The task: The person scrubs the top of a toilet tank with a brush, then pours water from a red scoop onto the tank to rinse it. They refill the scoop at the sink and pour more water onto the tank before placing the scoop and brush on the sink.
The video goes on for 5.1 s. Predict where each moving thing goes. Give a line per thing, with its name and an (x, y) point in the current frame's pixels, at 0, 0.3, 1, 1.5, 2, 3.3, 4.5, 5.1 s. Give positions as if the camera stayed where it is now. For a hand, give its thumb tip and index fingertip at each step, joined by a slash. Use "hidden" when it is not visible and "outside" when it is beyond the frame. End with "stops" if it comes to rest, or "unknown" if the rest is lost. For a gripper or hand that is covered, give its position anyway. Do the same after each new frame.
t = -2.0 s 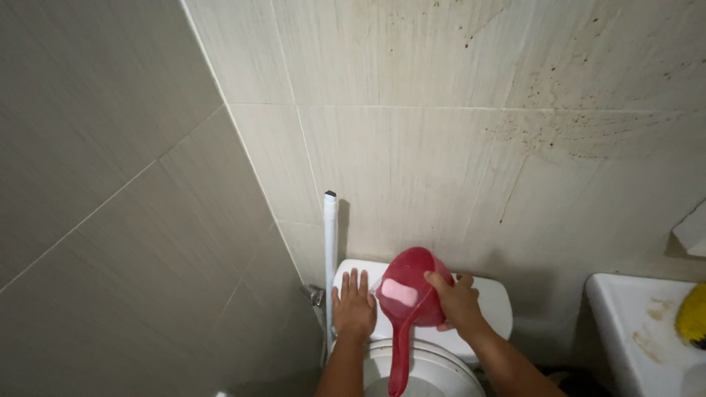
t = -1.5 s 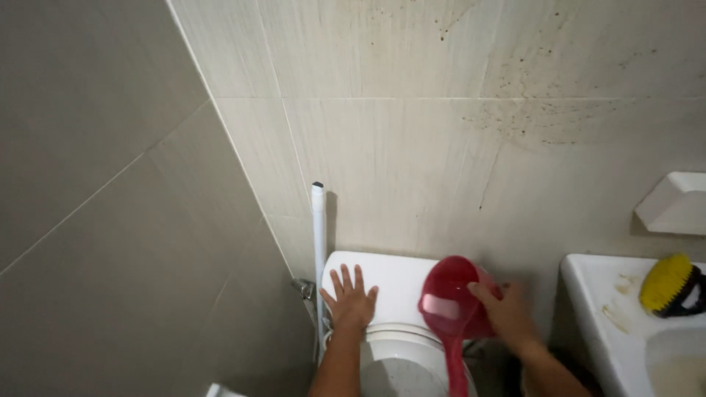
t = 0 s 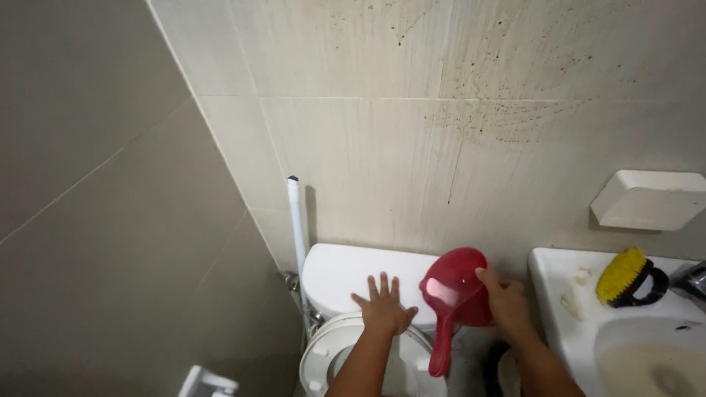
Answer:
red plastic scoop with pink soap: (455, 293) (464, 278) (433, 275) (393, 280) (366, 261) (371, 284) (406, 348) (425, 373)
left hand: (414, 307)/(396, 277) (432, 292)/(423, 267) (399, 269)/(385, 246) (360, 276)/(318, 263) (356, 280)/(330, 247) (350, 286)/(316, 265) (357, 339)/(361, 329) outside/(405, 380)
right hand: (482, 271)/(490, 287) (480, 260)/(515, 267) (456, 252)/(472, 264) (417, 256)/(435, 269) (378, 234)/(413, 246) (397, 260)/(409, 282) (444, 353)/(432, 343) (474, 382)/(451, 369)

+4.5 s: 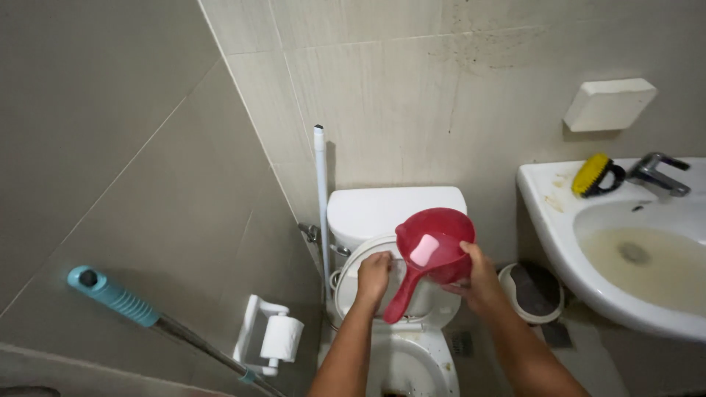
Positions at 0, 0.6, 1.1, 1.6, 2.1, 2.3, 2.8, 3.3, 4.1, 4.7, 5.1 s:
red plastic scoop with pink soap: (432, 250) (453, 258) (552, 224) (666, 237) (667, 251) (679, 253) outside outside outside outside outside
left hand: (386, 257)/(388, 252) (463, 301)/(438, 263) (572, 273)/(511, 221) (686, 284)/(620, 228) (685, 293)/(619, 248) (682, 295)/(619, 250) (705, 282)/(652, 236) outside/(661, 228) outside/(660, 226) outside/(671, 228) outside/(662, 226)
right hand: (465, 244)/(452, 246) (491, 260)/(469, 263) (580, 235)/(560, 238) outside/(679, 243) outside outside outside (693, 172)/(693, 168) (695, 163)/(690, 161) (678, 165)/(671, 165) (676, 164)/(671, 165)

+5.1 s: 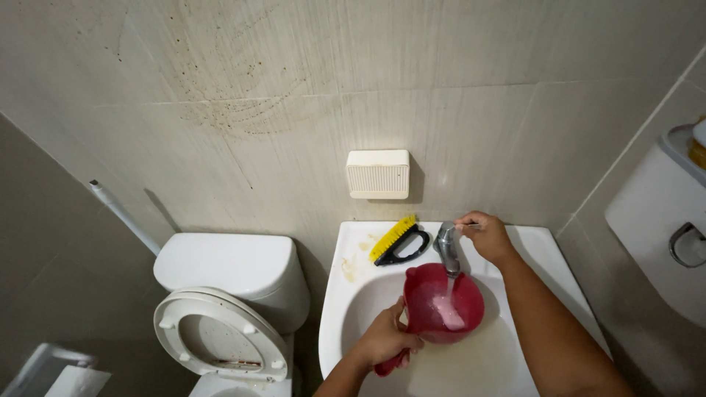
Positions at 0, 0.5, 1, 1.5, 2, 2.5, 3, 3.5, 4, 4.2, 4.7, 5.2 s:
red plastic scoop with pink soap: (440, 305) (441, 307) (442, 310) (442, 313) (442, 311) (436, 317) (388, 315) (318, 265) (314, 249) (316, 244) (315, 227) (312, 237)
chrome faucet lever: (460, 226) (461, 225) (461, 224) (459, 223) (454, 224) (445, 232) stops
left hand: (416, 346)/(406, 298) (414, 348)/(404, 300) (415, 353)/(406, 302) (417, 355)/(409, 307) (419, 353)/(414, 306) (419, 354)/(412, 317) (362, 360)/(369, 313) (316, 301)/(293, 267) (322, 279)/(287, 246) (327, 280)/(295, 243) (329, 265)/(293, 222) (319, 266)/(284, 240)
right hand: (458, 226)/(457, 226) (458, 225)/(456, 223) (456, 223)/(453, 223) (455, 223)/(453, 223) (456, 223)/(458, 220) (442, 252)/(457, 230) (401, 254)/(405, 241) (385, 250)/(381, 253) (370, 252)/(370, 242) (363, 251)/(355, 248) (358, 235)/(355, 236) (336, 257)/(345, 229)

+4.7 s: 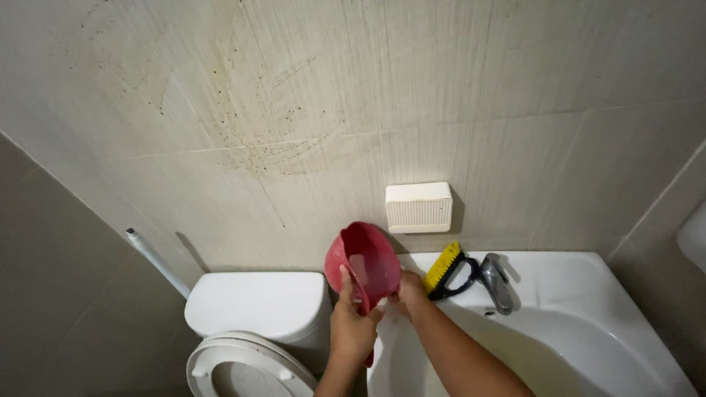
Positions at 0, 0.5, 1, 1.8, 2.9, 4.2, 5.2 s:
red plastic scoop with pink soap: (362, 269) (356, 278) (347, 290) (342, 282) (357, 284) (317, 350) outside
yellow and black scrub brush: (450, 272) (450, 272) (450, 272) (450, 272) (450, 272) (421, 308) outside
left hand: (380, 311)/(338, 265) (367, 311)/(325, 282) (358, 327)/(319, 290) (362, 318)/(320, 280) (372, 323)/(335, 279) (316, 396)/(280, 351) outside
right hand: (393, 267)/(390, 268) (377, 294)/(383, 263) (383, 306)/(388, 273) (383, 280)/(392, 250) (403, 278)/(401, 272) (398, 315)/(430, 297) outside/(306, 368)

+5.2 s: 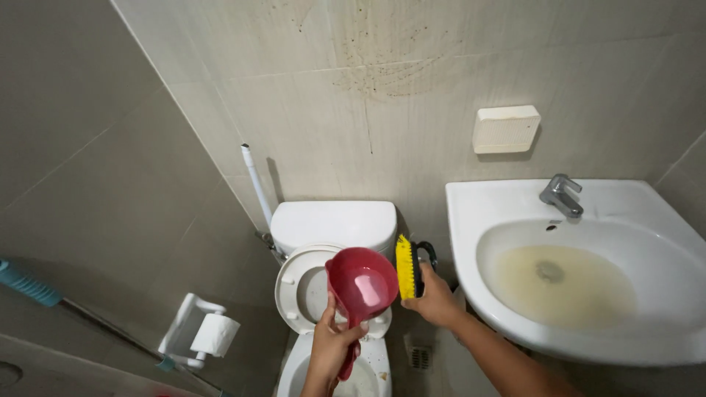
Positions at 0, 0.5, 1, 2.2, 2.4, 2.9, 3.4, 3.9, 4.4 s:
red plastic scoop with pink soap: (361, 289) (359, 310) (357, 358) outside outside outside (255, 359) (275, 323) (267, 314)
yellow and black scrub brush: (414, 267) (410, 284) (410, 317) (303, 379) (299, 383) (312, 363) (325, 326) (346, 305) (341, 287)
left hand: (364, 326)/(325, 294) (366, 362)/(324, 326) outside/(322, 385) outside outside outside outside/(223, 379) (278, 376)/(248, 346) (273, 359)/(241, 338)
right hand: (402, 302)/(411, 263) (401, 324)/(409, 284) (405, 362)/(414, 313) outside/(303, 369) outside/(299, 373) (321, 365)/(320, 354) (341, 337)/(329, 308) (361, 296)/(350, 288) (346, 278)/(336, 257)

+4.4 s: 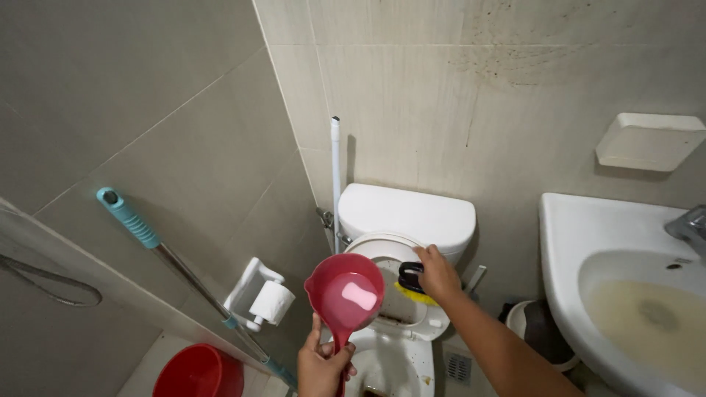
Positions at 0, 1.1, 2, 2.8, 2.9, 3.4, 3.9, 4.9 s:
red plastic scoop with pink soap: (345, 297) (341, 303) (341, 312) (314, 343) (311, 347) (298, 354) (306, 357) (306, 386)
yellow and black scrub brush: (415, 282) (412, 274) (405, 302) (393, 350) (391, 357) (390, 386) (395, 389) outside
white toilet seat and lid: (393, 280) (390, 280) (389, 287) (382, 315) (380, 319) (377, 340) (379, 344) (384, 354)
left hand: (351, 344)/(316, 316) (347, 349)/(313, 325) (346, 363)/(313, 332) outside/(282, 362) outside/(279, 365) outside/(267, 377) outside/(278, 380) outside
right hand: (423, 274)/(414, 250) (410, 259)/(401, 238) (411, 290)/(401, 264) (386, 338)/(391, 305) (391, 344)/(390, 311) (392, 373)/(387, 332) (400, 376)/(387, 333) outside/(381, 367)

